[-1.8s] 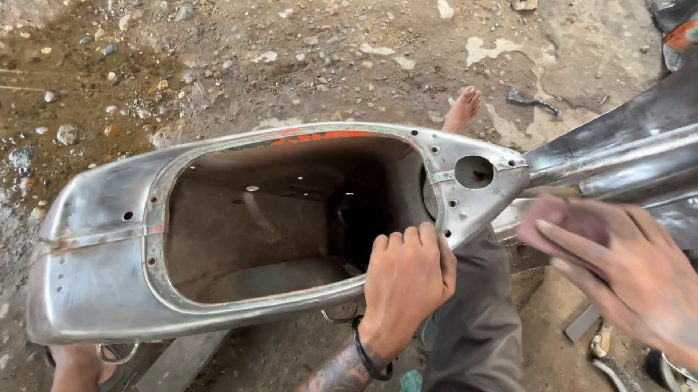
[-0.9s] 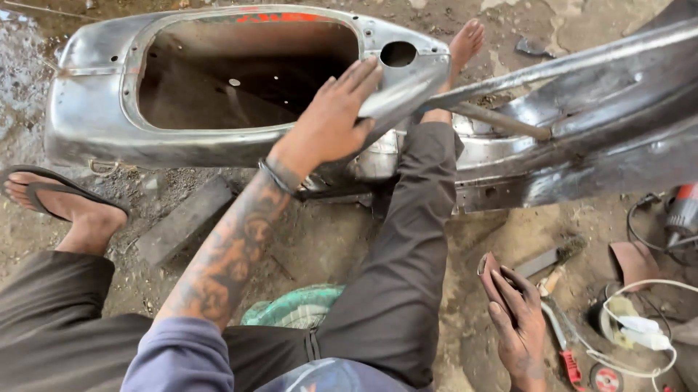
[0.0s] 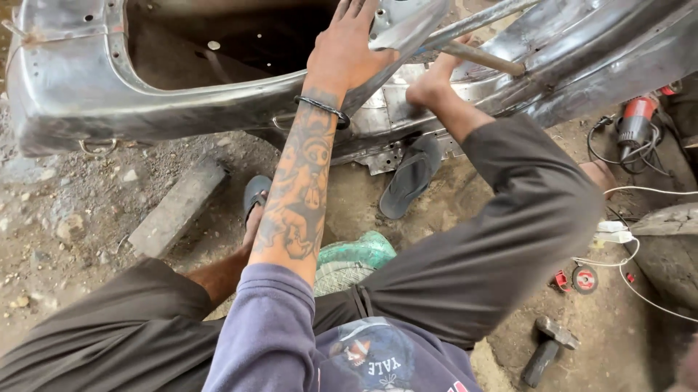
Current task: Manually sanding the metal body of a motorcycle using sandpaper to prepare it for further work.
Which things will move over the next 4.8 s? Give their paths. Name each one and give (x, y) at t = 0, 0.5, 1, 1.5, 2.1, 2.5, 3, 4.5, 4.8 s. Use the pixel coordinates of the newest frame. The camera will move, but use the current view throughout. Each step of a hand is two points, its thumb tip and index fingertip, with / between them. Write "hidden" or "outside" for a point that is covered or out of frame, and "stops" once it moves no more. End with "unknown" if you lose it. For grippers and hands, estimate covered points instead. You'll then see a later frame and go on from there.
folded reddish-brown sandpaper: (558, 202) (538, 104) outside outside outside outside outside outside outside
left hand: (394, 53)/outside (391, 40)/outside (355, 72)/(350, 45) (296, 98)/(304, 99) (295, 115)/(291, 98) (293, 121)/(291, 101) stops
right hand: (492, 86)/(513, 67) (397, 180)/(411, 183) (510, 15)/outside (435, 5)/outside outside outside (334, 21)/(317, 10) (344, 5)/outside outside

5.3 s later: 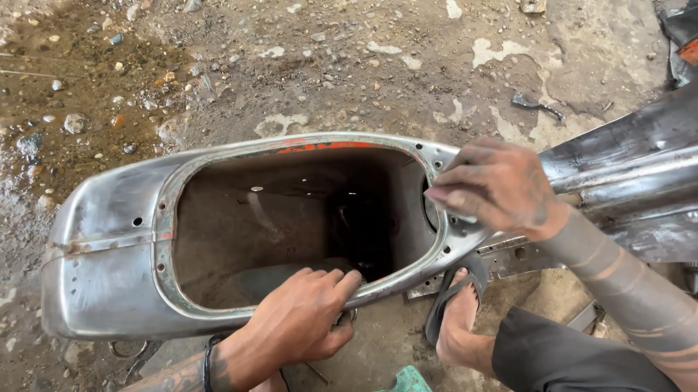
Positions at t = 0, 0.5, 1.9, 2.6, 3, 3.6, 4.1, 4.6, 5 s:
folded reddish-brown sandpaper: (453, 200) (450, 192) (437, 201) (440, 198) (487, 169) (455, 196) (442, 205) (464, 167) (445, 187)
right hand: (445, 198)/(438, 188) (459, 194)/(460, 190) (425, 215)/(415, 217) (444, 204)/(423, 213) (502, 182)/(471, 158) (430, 203)/(426, 197) (426, 210)/(420, 197) (456, 167)/(454, 156) (435, 199)/(429, 198)

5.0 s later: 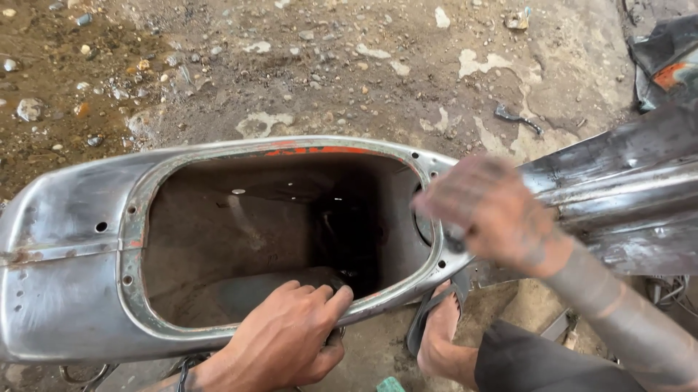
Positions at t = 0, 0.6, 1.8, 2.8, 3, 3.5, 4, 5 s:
folded reddish-brown sandpaper: (442, 201) (440, 218) (483, 236) (523, 233) (537, 198) (536, 222) (532, 221) (585, 265)
left hand: (332, 342)/(327, 321) (332, 342)/(329, 321) (326, 345)/(327, 316) (314, 343)/(327, 297) (314, 338)/(325, 297) (327, 338)/(325, 303) (340, 305)/(332, 291) (222, 311)/(209, 293)
right hand: (431, 214)/(424, 212) (430, 227)/(409, 223) (464, 266)/(454, 246) (491, 241)/(499, 230) (508, 220)/(543, 197) (523, 239)/(515, 223) (521, 246)/(507, 230) (597, 280)/(576, 248)

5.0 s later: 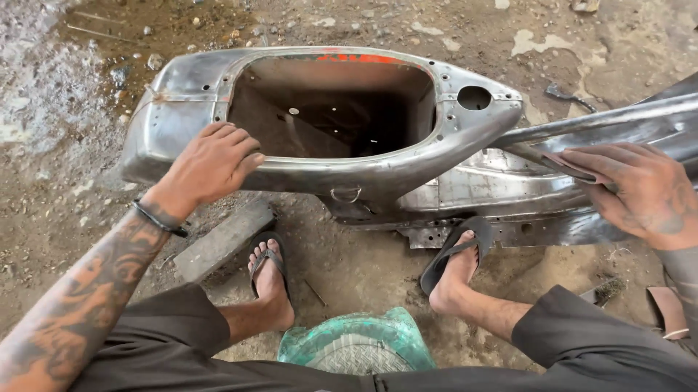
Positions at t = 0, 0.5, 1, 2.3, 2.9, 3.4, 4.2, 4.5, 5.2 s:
folded reddish-brown sandpaper: (576, 168) (572, 211) (535, 225) (379, 222) (381, 215) (381, 217) (383, 214) (375, 212) (387, 211)
left hand: (268, 155)/(261, 151) outside outside (367, 222)/(361, 244) (370, 208)/(371, 225) (366, 217)/(367, 232) (373, 209)/(377, 228) (364, 207)/(369, 225) (378, 203)/(387, 220)
right hand: (587, 183)/(568, 151) (586, 227)/(562, 196) (538, 237)/(522, 213) (393, 218)/(397, 211) (392, 202)/(401, 212) (391, 201)/(403, 207) (397, 201)/(401, 212) (391, 197)/(398, 211) (399, 200)/(403, 211)

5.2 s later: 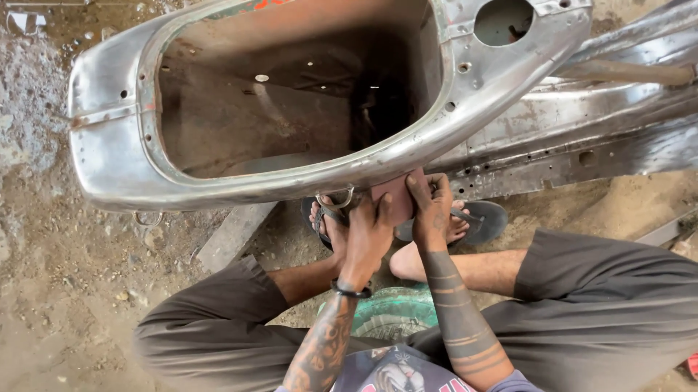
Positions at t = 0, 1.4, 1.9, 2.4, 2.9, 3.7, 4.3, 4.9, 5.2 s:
folded reddish-brown sandpaper: (397, 196) (388, 205) (390, 202) (388, 207) (393, 205) (402, 197) (400, 201) (411, 198) (389, 208)
left hand: (380, 197)/(396, 213) (374, 188)/(387, 214) (375, 195)/(385, 223) (381, 193)/(395, 221) (382, 195)/(393, 226) (392, 190)/(401, 223) (398, 197)/(397, 223) (400, 188)/(409, 217) (383, 199)/(391, 223)
right hand: (411, 176)/(418, 187) (405, 176)/(414, 185) (408, 172)/(418, 191) (408, 176)/(418, 185) (411, 175)/(419, 184) (416, 176)/(423, 182) (415, 172)/(422, 179) (426, 170)/(431, 180) (412, 172)/(419, 182)

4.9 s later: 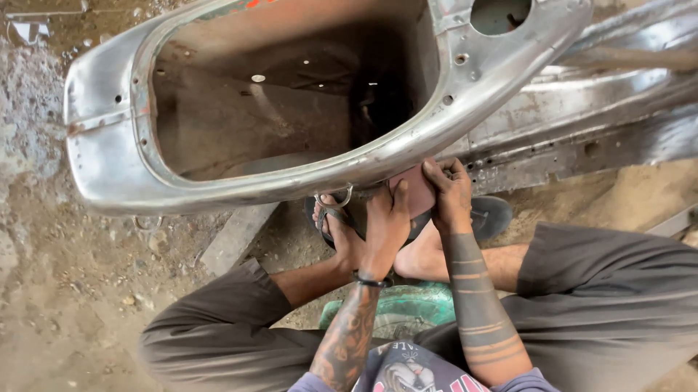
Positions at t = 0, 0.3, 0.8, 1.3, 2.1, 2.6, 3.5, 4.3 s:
folded reddish-brown sandpaper: (412, 189) (390, 201) (401, 192) (410, 192) (397, 198) (406, 192) (387, 204) (398, 195)
left hand: (400, 180)/(411, 210) (383, 192)/(392, 217) (390, 183)/(399, 210) (395, 183)/(404, 207) (390, 192)/(395, 215) (392, 178)/(401, 204) (375, 190)/(383, 222) (389, 185)/(389, 215)
right hand: (427, 160)/(433, 170) (413, 164)/(420, 173) (421, 165)/(429, 174) (426, 162)/(434, 173) (418, 163)/(425, 174) (420, 164)/(426, 176) (406, 169)/(414, 180) (417, 162)/(424, 174)

